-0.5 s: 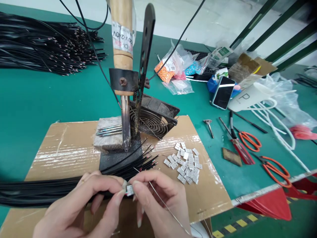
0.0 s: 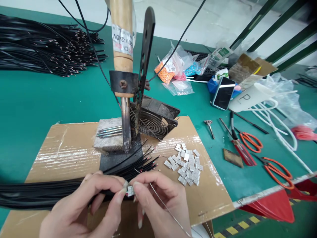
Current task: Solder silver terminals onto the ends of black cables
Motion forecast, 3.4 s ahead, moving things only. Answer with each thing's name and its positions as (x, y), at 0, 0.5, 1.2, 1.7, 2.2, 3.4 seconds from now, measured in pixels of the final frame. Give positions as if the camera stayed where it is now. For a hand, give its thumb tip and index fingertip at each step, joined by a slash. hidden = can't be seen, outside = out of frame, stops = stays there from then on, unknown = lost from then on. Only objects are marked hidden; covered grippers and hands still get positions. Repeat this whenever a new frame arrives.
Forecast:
thin silver solder wire: (164, 206) (145, 176) (139, 169) (140, 166) (140, 166) (137, 163)
black cable: hidden (108, 179) (107, 163) (107, 158) (106, 159) hidden
silver terminal: (130, 191) (132, 176) (130, 157) (130, 151) (131, 151) (131, 154)
right hand: (131, 181)/(130, 189) (154, 174)/(146, 165) (142, 174)/(144, 186) (143, 172)/(142, 181) (144, 169)/(146, 183) (143, 166)/(142, 180)

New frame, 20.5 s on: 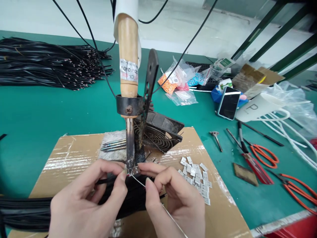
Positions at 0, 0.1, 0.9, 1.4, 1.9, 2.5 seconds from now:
thin silver solder wire: (144, 186) (144, 185) (142, 183) (141, 183) (140, 182) (138, 180)
left hand: (118, 176)/(118, 180) (119, 173)/(119, 177) (124, 169)/(119, 173) (121, 171)/(121, 176) (121, 175)/(122, 180) (121, 175)/(123, 180)
right hand: (147, 185)/(149, 199) (146, 184)/(150, 198) (145, 183)/(148, 199) (145, 182)/(146, 199) (144, 180)/(144, 196) (145, 180)/(142, 194)

